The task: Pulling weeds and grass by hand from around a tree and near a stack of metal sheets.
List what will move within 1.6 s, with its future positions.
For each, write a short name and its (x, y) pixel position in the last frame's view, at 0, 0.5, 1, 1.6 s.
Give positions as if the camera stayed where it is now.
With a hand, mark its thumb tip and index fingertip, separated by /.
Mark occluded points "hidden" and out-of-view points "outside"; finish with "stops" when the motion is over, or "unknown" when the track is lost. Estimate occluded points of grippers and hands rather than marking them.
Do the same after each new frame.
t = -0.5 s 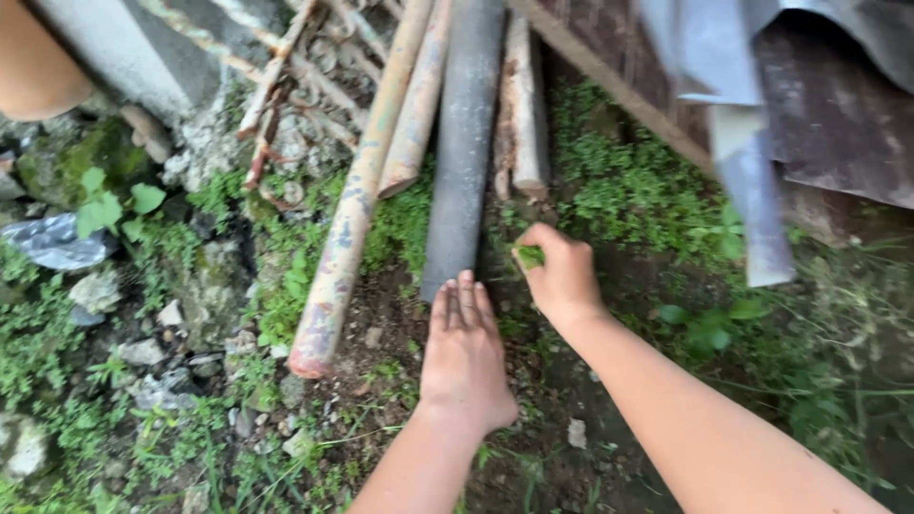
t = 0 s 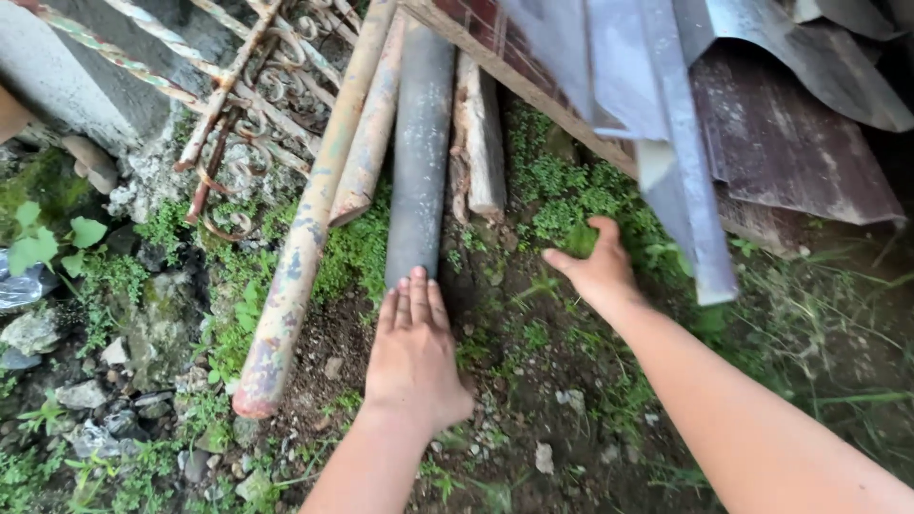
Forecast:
clump of green weeds: (580, 240) (552, 243) (599, 357) hidden
left hand: (450, 368)/(425, 276) (445, 376)/(429, 281) (449, 382)/(429, 288) outside/(446, 424)
right hand: (561, 255)/(596, 225) (553, 241)/(555, 238) (594, 355)/(596, 337) (814, 472)/(809, 474)

